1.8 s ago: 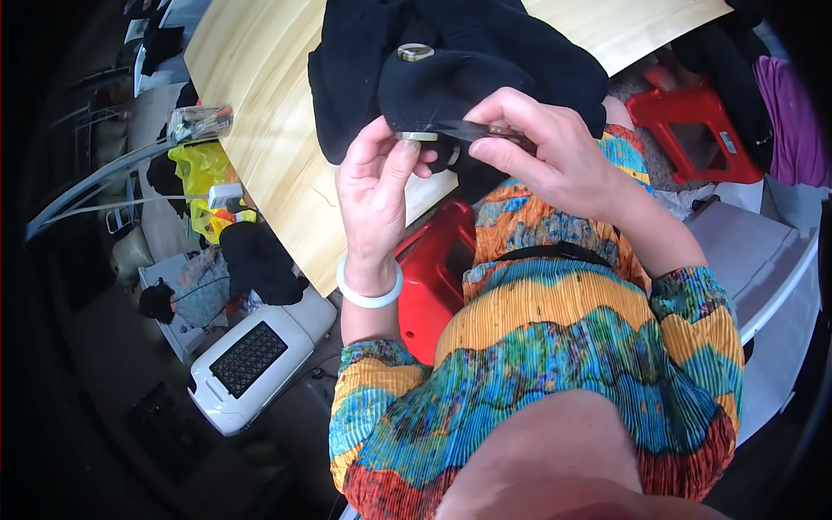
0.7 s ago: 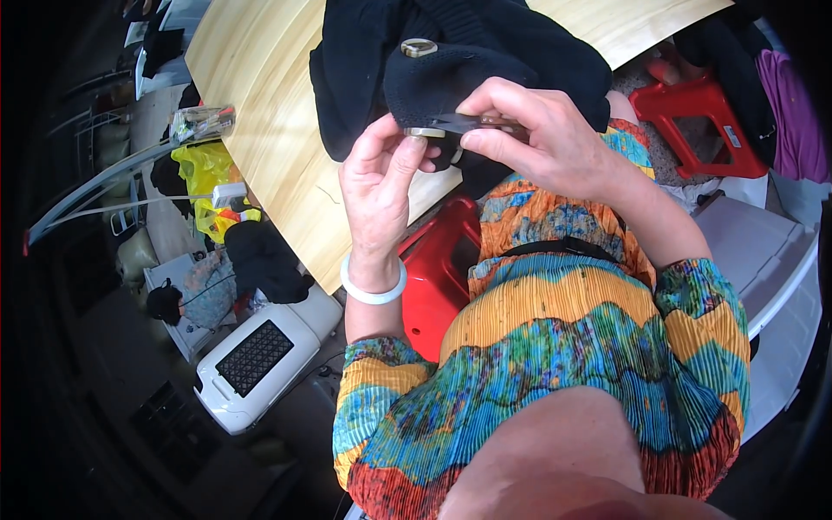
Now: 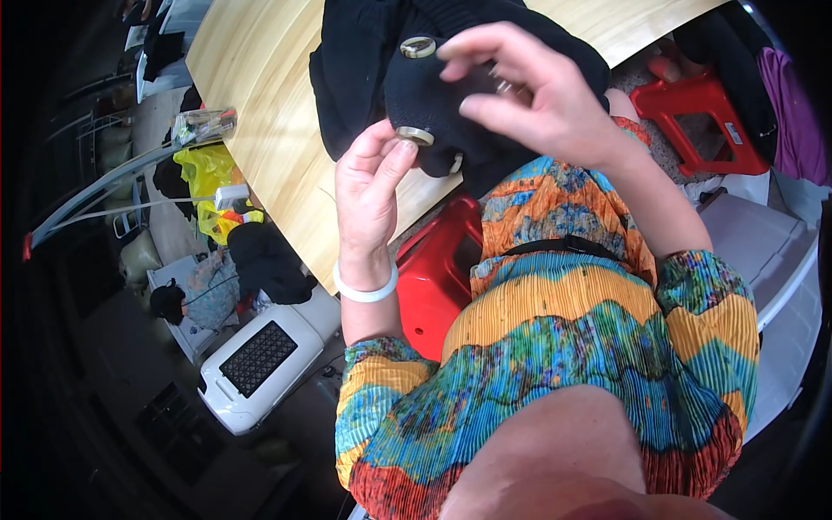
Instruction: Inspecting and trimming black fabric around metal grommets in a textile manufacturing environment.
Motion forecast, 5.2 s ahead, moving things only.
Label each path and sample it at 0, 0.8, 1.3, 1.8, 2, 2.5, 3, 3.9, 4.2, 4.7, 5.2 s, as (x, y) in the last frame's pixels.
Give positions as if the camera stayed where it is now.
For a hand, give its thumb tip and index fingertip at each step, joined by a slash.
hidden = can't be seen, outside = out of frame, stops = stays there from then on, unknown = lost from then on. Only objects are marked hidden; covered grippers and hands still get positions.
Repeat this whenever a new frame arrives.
black buttoned cardigan: (439, 81) (454, 103) (450, 70) (449, 79) (437, 84) (449, 41) (441, 77) (455, 66) (457, 66) (456, 66) (455, 78)
metal thread snips: (504, 86) (478, 51) outside outside (488, 28) (436, 96) (499, 105) (498, 115) (478, 124) (477, 124) (482, 45)
left hand: (403, 148)/(404, 118) (373, 80)/(415, 64) (451, 126)/(429, 75) (399, 143)/(407, 78) (388, 135)/(398, 79) (384, 107)/(403, 96) (373, 123)/(384, 85) (388, 124)/(390, 84) (393, 131)/(386, 94) (400, 128)/(391, 93) (392, 120)/(395, 86)
right hand: (473, 100)/(455, 57) (442, 68)/(433, 29) outside (421, 5)/outside (440, 44)/outside (435, 93)/(410, 67) (472, 123)/(471, 76) (489, 133)/(491, 102) (487, 141)/(479, 119) (477, 139)/(481, 119) (488, 73)/(491, 52)

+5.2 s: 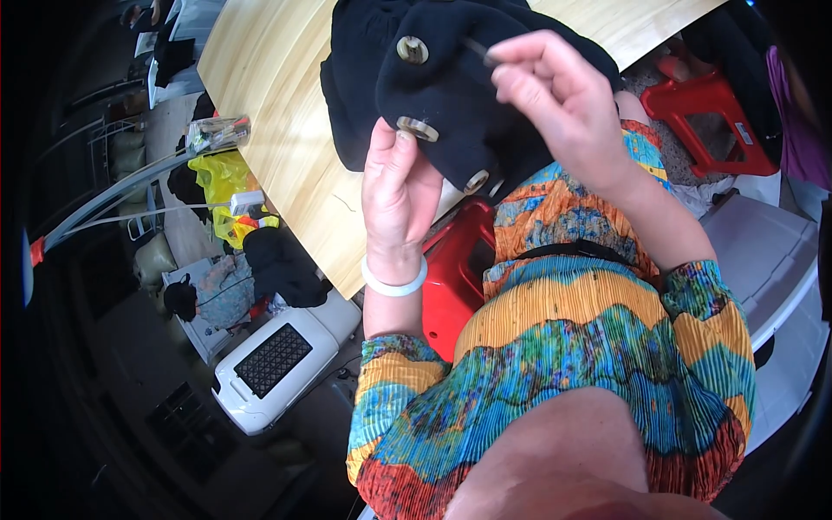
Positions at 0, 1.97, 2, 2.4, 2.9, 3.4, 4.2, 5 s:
black buttoned cardigan: (462, 88) (457, 101) (457, 101) (457, 79) (457, 80) (453, 94) (463, 139) (445, 111)
metal thread snips: (486, 56) (481, 49) (494, 39) (474, 144) (470, 140) (479, 28) (436, 97) (469, 40)
left hand: (402, 130)/(404, 97) (402, 125)/(422, 100) (402, 126)/(421, 99) (387, 134)/(388, 102) (395, 147)/(390, 113) (389, 142)/(389, 106) (349, 94)/(382, 73) (350, 157)/(379, 116)
right hand: (493, 84)/(495, 63) (463, 66)/(438, 30) (467, 55)/(452, 10) (474, 161)/(473, 137) (467, 158)/(470, 139) (482, 60)/(480, 39) (416, 112)/(409, 60) (427, 73)/(413, 38)

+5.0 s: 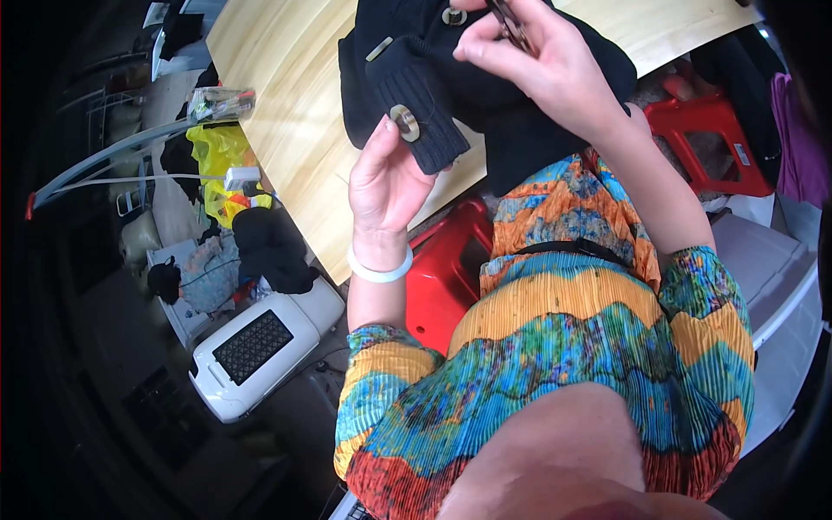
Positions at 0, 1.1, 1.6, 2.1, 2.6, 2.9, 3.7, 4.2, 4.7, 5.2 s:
black buttoned cardigan: (474, 91) (480, 81) (491, 73) (489, 73) (486, 79) (481, 50) (466, 22) (455, 41) (426, 77) (559, 58)
metal thread snips: (511, 26) (516, 75) (505, 140) (501, 134) (525, 119) (497, 114) (498, 33) (478, 29) outside hidden
left hand: (369, 127)/(404, 90) (415, 134)/(417, 92) (426, 151)/(416, 104) (431, 145)/(418, 99) (426, 156)/(421, 109) (447, 156)/(445, 116) (523, 186)/(511, 163) (515, 201)/(512, 182) (429, 67)/(403, 48) (461, 12)/outside
right hand: (467, 49)/(455, 16) (515, 105)/(516, 67) (514, 155)/(508, 134) (495, 151)/(500, 132) (504, 128)/(506, 98) (487, 113)/(466, 91) (478, 50)/(483, 11) (474, 39)/(469, 19) outside (737, 112)/(751, 51)

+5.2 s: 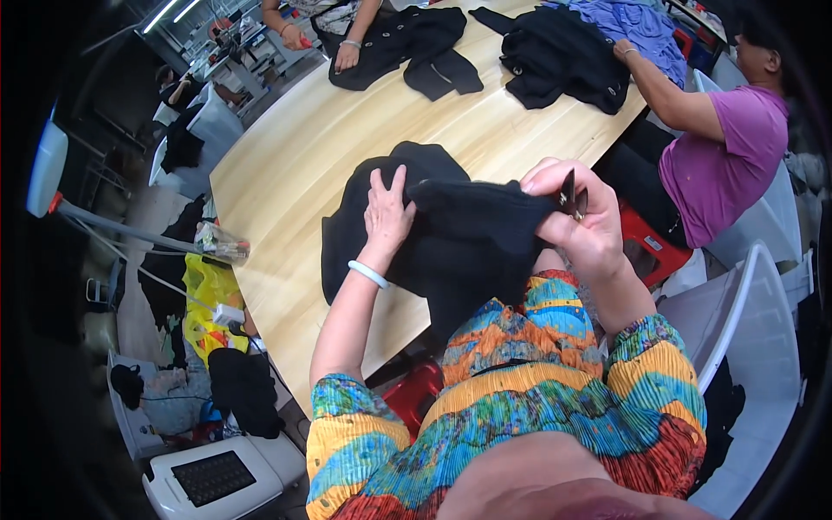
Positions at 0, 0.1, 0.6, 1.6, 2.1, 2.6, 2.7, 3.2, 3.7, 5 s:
black buttoned cardigan: (449, 234) (451, 226) (426, 173) (408, 64) (462, 55) stops
metal thread snips: (572, 199) (577, 183) (487, 145) (581, 208) (709, 265) (703, 450) (687, 435) (662, 400) (769, 412) hidden
black buttoned cardigan: hidden hidden hidden hidden (711, 417) (711, 417) (711, 417) (706, 402) (760, 433) (675, 251)
left hand: (410, 202)/(400, 165) (404, 198)/(399, 160) (309, 34)/(318, 43) (346, 92)/(349, 97) (583, 120)/(584, 126) (726, 341)/(729, 339) (723, 347)/(726, 346) (719, 355)/(719, 351) (706, 390)/(733, 360) (601, 155)/(621, 114)
right hand: (534, 223)/(523, 192) (537, 210)/(527, 178) (474, 162)/(463, 142) (569, 212)/(563, 210) (703, 267)/(690, 262) (704, 444)/(698, 446) (688, 431)/(684, 436) (655, 394)/(653, 399) (765, 390)/(760, 385) (680, 391)/(700, 363)

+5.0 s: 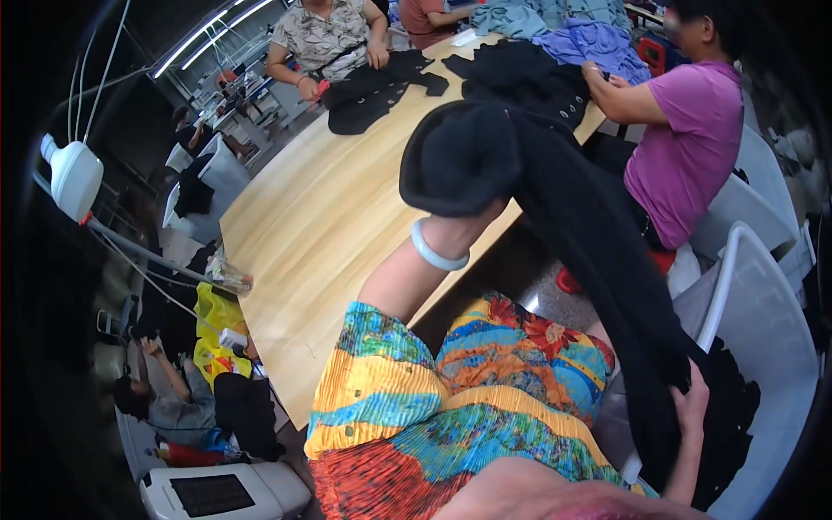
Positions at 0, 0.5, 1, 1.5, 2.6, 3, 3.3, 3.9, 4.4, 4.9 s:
metal thread snips: hidden (705, 109) (393, 141) (456, 228) (346, 293) (369, 242) (360, 236) (359, 251) (368, 250) (361, 259)
black buttoned cardigan: (578, 221) (465, 126) (353, 222) (371, 252) (363, 234) (385, 252) (357, 260) (352, 264) (359, 276) (368, 271)
left hand: (511, 162)/(508, 121) (232, 143)/(257, 122) (257, 270)/(269, 256) (287, 290)/(292, 288) (319, 213)/(324, 216) (337, 239)/(356, 248) (323, 276)/(304, 247) (317, 272)/(311, 261) (317, 272)/(320, 273) (317, 261)/(323, 262)
right hand: (673, 388)/(690, 355) (659, 133)/(663, 96) (399, 160)/(381, 132) (446, 253)/(440, 224) (338, 289)/(331, 270) (348, 264)/(358, 248) (337, 244)/(350, 251) (339, 259)/(356, 266) (345, 260)/(364, 264) (362, 247)/(369, 239)

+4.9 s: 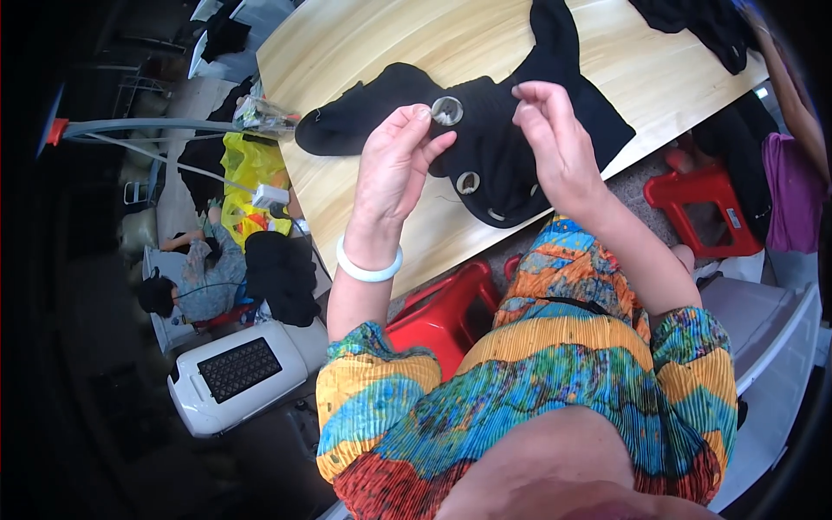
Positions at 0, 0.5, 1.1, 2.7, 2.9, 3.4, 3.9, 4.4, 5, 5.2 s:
metal thread snips: (502, 122) (491, 136) (476, 123) (544, 110) (538, 114) (509, 57) (526, 56) (542, 55) (511, 110) (513, 102)
black buttoned cardigan: (487, 130) (521, 112) (523, 108) (476, 129) (480, 132) (475, 122) (479, 100) (508, 146) (497, 155) (502, 161)
left hand: (422, 110)/(432, 112) (450, 107)/(461, 111) (451, 113)/(458, 116) (435, 158)/(444, 119) (443, 164)/(451, 124) (494, 154)/(471, 144) (400, 119)/(406, 71) (483, 180)/(482, 131) (488, 158)/(477, 125) (490, 161)/(475, 122)
right hand: (520, 109)/(522, 94) (498, 134)/(477, 154) (488, 133)/(479, 148) (513, 123)/(513, 98) (503, 142)/(502, 92) (479, 81)/(482, 53) outside (512, 66)/(507, 42) (487, 133)/(491, 80) (490, 126)/(492, 84)

